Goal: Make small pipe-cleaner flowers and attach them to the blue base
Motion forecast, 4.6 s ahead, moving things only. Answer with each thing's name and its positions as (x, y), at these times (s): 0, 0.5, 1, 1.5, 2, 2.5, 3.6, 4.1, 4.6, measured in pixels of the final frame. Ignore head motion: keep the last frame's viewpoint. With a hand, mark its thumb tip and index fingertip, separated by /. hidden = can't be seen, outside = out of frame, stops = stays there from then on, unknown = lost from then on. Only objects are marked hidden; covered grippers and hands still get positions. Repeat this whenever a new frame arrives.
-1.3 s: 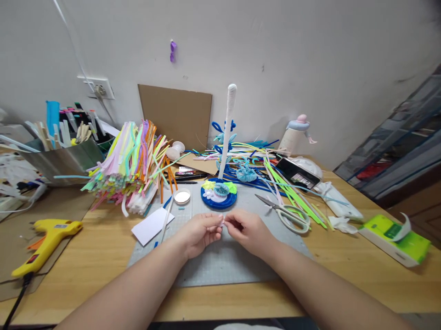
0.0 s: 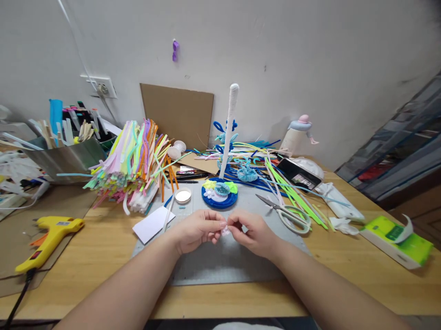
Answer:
small pale pink pipe-cleaner flower: (225, 227) (225, 224) (224, 225) (224, 224) (228, 219) (227, 218) (226, 217) (225, 223) (224, 220)
left hand: (229, 225)/(228, 228) (227, 218)/(228, 224) (228, 220)/(228, 225) (229, 224)/(227, 229) (232, 219)/(225, 222) (230, 218)/(224, 220) (228, 216)/(225, 219) (233, 224)/(226, 227) (229, 220)/(225, 221)
right hand: (232, 228)/(230, 232) (230, 224)/(229, 226) (229, 225)/(228, 227) (231, 225)/(226, 226) (228, 222)/(231, 225) (228, 215)/(230, 218) (226, 216)/(229, 221) (224, 223)/(228, 226) (223, 217)/(227, 222)

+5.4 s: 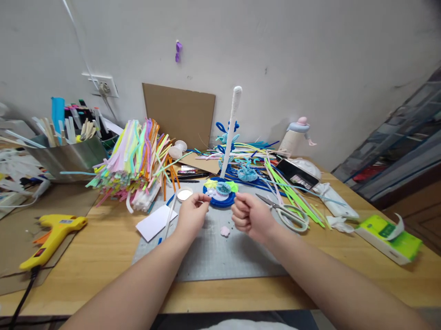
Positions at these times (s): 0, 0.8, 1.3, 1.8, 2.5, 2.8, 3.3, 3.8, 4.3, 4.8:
small pale pink pipe-cleaner flower: (225, 231) (225, 231) (225, 231) (225, 231) (225, 231) (225, 231) (223, 223) (229, 206) (232, 211) (232, 209)
left hand: (210, 204)/(211, 200) (206, 199)/(206, 196) (202, 197)/(202, 195) (198, 195)/(197, 192) (199, 197)/(200, 194) (201, 198)/(201, 194) (219, 205)/(217, 203) (232, 208)/(226, 215) (232, 213)/(227, 219) (225, 215)/(230, 218)
right hand: (236, 194)/(248, 211) (204, 218)/(209, 221) (216, 208)/(229, 215) (205, 203)/(218, 212) (205, 207)/(217, 214) (221, 203)/(230, 211) (221, 227)/(222, 226) (231, 214)/(229, 212) (227, 213)/(229, 218) (231, 209)/(230, 216)

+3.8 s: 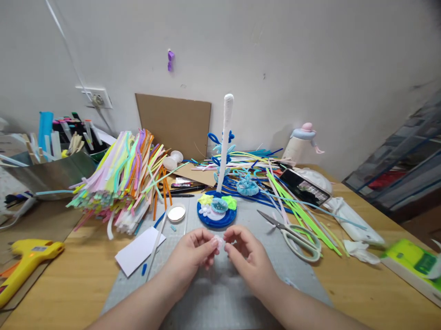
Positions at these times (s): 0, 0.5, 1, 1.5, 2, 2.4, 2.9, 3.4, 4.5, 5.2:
small pale pink pipe-cleaner flower: (217, 244) (222, 247) (222, 245) (221, 247) (221, 248) (219, 249) (219, 259) (221, 254) (220, 252) (220, 258)
left hand: (224, 240)/(217, 247) (225, 245)/(218, 251) (216, 247)/(222, 251) (226, 245)/(220, 249) (226, 244)/(221, 248) (226, 247)/(219, 248) (224, 260)/(222, 261) (227, 251)/(221, 250) (226, 249)/(221, 248) (222, 256)/(219, 252)
right hand: (224, 245)/(221, 242) (219, 244)/(222, 248) (224, 240)/(223, 246) (220, 244)/(225, 249) (221, 243)/(224, 248) (220, 248)/(223, 252) (224, 260)/(227, 266) (221, 250)/(227, 251) (221, 246)/(224, 248) (223, 257)/(222, 255)

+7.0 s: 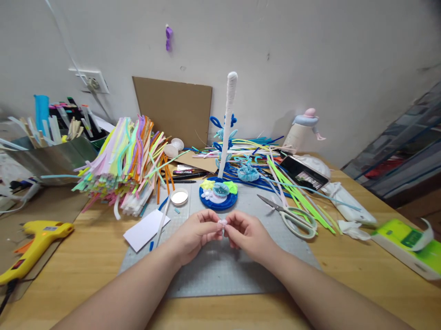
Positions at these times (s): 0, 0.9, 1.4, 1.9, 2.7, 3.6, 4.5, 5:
right hand: (223, 226)/(224, 229) (223, 224)/(226, 226) (226, 229)/(223, 227) (228, 231)/(224, 229) (226, 233)/(222, 231) (225, 230)/(223, 238) (228, 230)/(224, 230) (228, 233)/(224, 231)

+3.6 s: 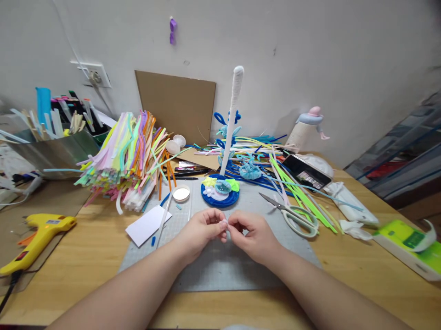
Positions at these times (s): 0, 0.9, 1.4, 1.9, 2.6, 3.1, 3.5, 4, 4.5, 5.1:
right hand: (228, 227)/(225, 234) (230, 227)/(226, 227) (230, 230)/(226, 228) (231, 230)/(228, 231) (227, 225)/(224, 232) (228, 224)/(228, 231) (228, 222)/(227, 222) (232, 229)/(227, 229) (231, 230)/(228, 232) (227, 227)/(225, 233)

